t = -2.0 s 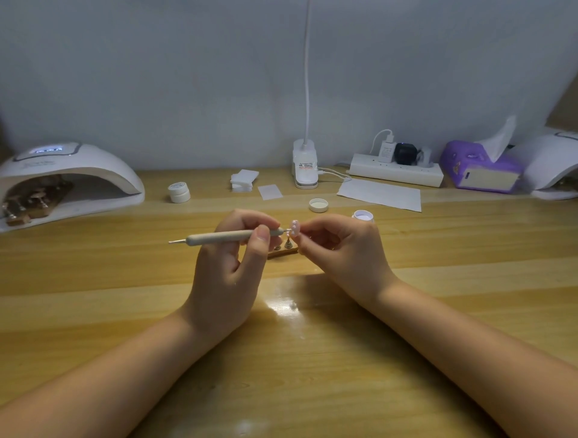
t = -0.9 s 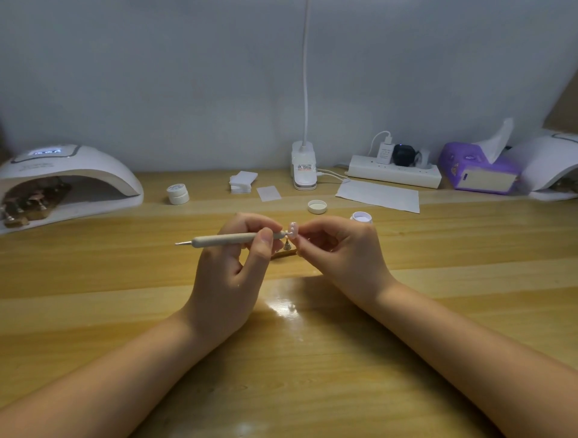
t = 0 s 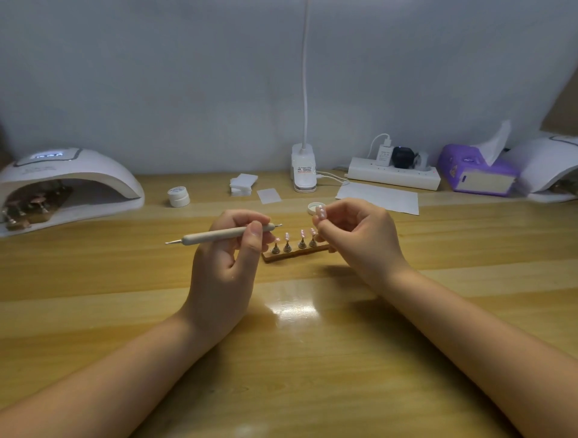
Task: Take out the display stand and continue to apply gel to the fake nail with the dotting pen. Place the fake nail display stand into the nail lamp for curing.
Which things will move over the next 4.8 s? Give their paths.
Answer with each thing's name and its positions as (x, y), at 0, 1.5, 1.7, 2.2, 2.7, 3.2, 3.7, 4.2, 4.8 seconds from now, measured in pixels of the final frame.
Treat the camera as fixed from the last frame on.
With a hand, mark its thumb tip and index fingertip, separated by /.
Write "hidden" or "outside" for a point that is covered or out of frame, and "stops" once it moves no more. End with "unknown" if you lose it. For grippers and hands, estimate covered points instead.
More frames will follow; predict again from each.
white dotting pen: (224, 234) (207, 201) (291, 227) (438, 202) (432, 203) (444, 209) (435, 211) (427, 209) (408, 203)
wooden nail display stand with five pegs: (296, 252) (310, 213) (379, 183) (577, 217) outside outside outside outside (575, 186)
left hand: (257, 224)/(270, 220) (243, 187)/(262, 182) (333, 214)/(343, 216) (460, 195)/(472, 200) (452, 193)/(464, 200) (463, 200)/(479, 205) (454, 203)/(469, 208) (446, 201)/(461, 204) (424, 193)/(438, 196)
right hand: (315, 216)/(315, 218) (328, 228)/(347, 223) (393, 201)/(414, 201) (570, 229)/outside outside outside outside (577, 192)/outside (576, 142)/(576, 137)

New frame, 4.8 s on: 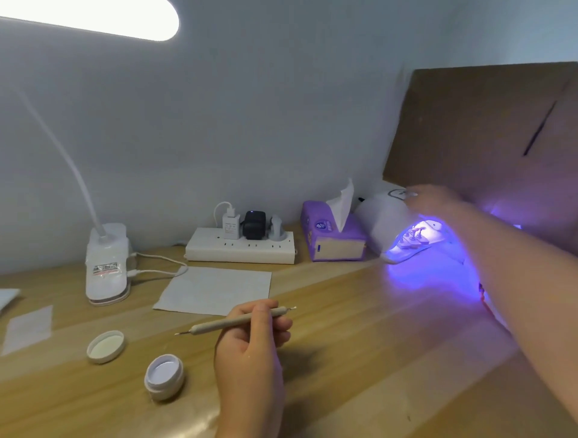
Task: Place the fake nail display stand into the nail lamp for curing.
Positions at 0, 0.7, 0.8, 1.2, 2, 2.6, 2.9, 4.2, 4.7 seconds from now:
white dotting pen: (237, 321) (247, 315) (248, 312) (108, 418) outside outside outside outside outside
left hand: (258, 300)/(275, 302) (266, 300)/(282, 307) (267, 299)/(283, 306) (161, 385)/(181, 388) outside outside outside unknown
right hand: (408, 199)/(408, 192) (407, 214)/(419, 187) (400, 231)/(412, 200) (295, 315)/(282, 306) outside outside outside outside outside

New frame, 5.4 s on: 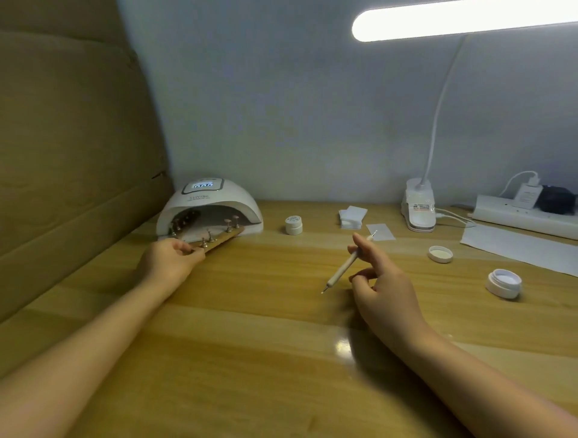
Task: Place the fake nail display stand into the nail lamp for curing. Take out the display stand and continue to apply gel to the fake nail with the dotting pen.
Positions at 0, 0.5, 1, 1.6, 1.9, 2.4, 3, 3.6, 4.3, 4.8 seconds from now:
white dotting pen: (348, 264) (392, 228) (446, 274) (405, 307) (388, 285) (377, 274) (378, 281) (388, 283) (352, 262) (379, 285)
wooden nail display stand with four pegs: (217, 240) (354, 289) (441, 312) (466, 316) (466, 316) (466, 316) (466, 316) (464, 315) (419, 288) (466, 333)
small open white gel jar: (504, 284) (504, 284) (504, 284) (504, 284) (504, 284) (504, 284) (508, 281) (512, 268) (485, 278) (495, 273)
pink fake nail on peg: hidden (385, 278) hidden hidden hidden (482, 301) (482, 301) (480, 300) (435, 270) (484, 314)
left hand: (206, 250)/(194, 250) (317, 286)/(313, 280) (414, 304)/(399, 285) (432, 297)/(421, 276) (410, 273)/(406, 268) (401, 260)/(405, 263) (404, 267)/(412, 263) (409, 304)/(411, 269) (372, 286)/(366, 241) (396, 316)/(407, 266)
right hand: (357, 276)/(352, 232) (413, 236)/(405, 200) (483, 277)/(456, 234) (440, 307)/(402, 264) (500, 250)/(472, 226) (499, 295)/(514, 250) (496, 285)/(528, 241) (494, 276)/(537, 230) (469, 284)/(505, 235) (478, 279)/(519, 231)

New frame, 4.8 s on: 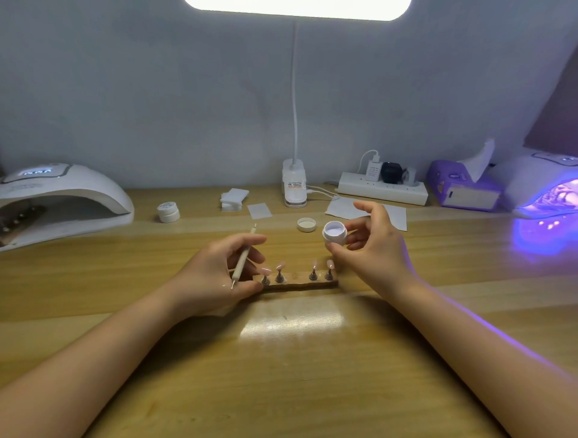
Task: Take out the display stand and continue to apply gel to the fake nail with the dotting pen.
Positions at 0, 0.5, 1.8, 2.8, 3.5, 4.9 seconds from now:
white dotting pen: (243, 258) (231, 240) (236, 208) (213, 191) (206, 227) (233, 243)
wooden nail display stand with four pegs: (297, 284) (282, 275) stops
small open white gel jar: (334, 233) (318, 224) (281, 246) (317, 215) (346, 252) (341, 245)
pink fake nail on peg: (330, 269) (325, 270) (325, 270) (325, 270) (325, 270) (314, 260)
left hand: (260, 285)/(268, 237) (256, 234)/(264, 217) (261, 203)/(261, 214) (220, 183)/(239, 180) (218, 219)/(235, 217) (247, 237)/(261, 237)
right hand: (325, 240)/(352, 196) (307, 235)/(339, 183) (274, 265)/(300, 190) (308, 227)/(341, 174) (337, 253)/(352, 211) (311, 260)/(304, 255)

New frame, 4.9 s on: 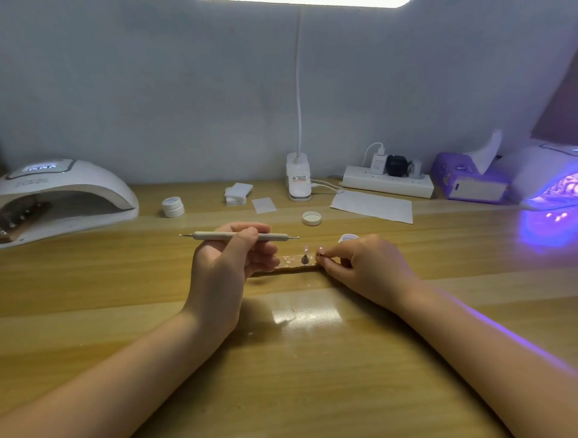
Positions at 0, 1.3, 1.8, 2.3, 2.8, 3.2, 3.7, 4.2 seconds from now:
white dotting pen: (239, 237) (238, 246) (244, 251) stops
pink fake nail on peg: (321, 253) (303, 240) (300, 245) stops
left hand: (254, 230)/(268, 231) (271, 234)/(278, 231) (278, 238)/(282, 237) (276, 240)/(282, 237) (276, 239)/(283, 237) (275, 240)/(282, 236) (271, 235)/(279, 233) (275, 239)/(281, 237)
right hand: (318, 254)/(310, 249) (302, 247)/(299, 241) (298, 251)/(296, 244) stops

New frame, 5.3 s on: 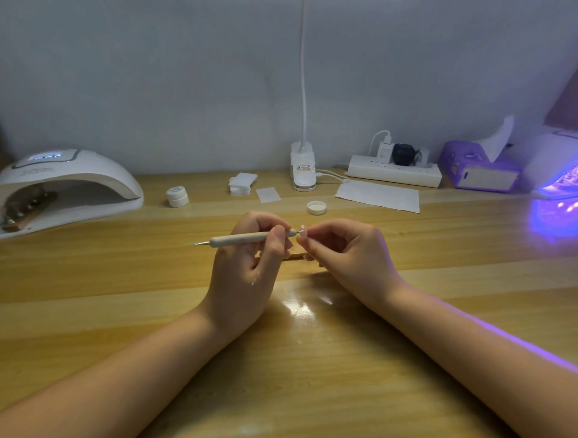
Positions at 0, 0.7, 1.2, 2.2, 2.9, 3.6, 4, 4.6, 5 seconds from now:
left hand: (283, 225)/(289, 226) (276, 220)/(284, 213) (281, 226)/(290, 226) (283, 230)/(291, 229) (279, 226)/(288, 225) (284, 227)/(291, 224) (282, 226)/(290, 224) (283, 229)/(290, 229) (276, 223)/(285, 222)

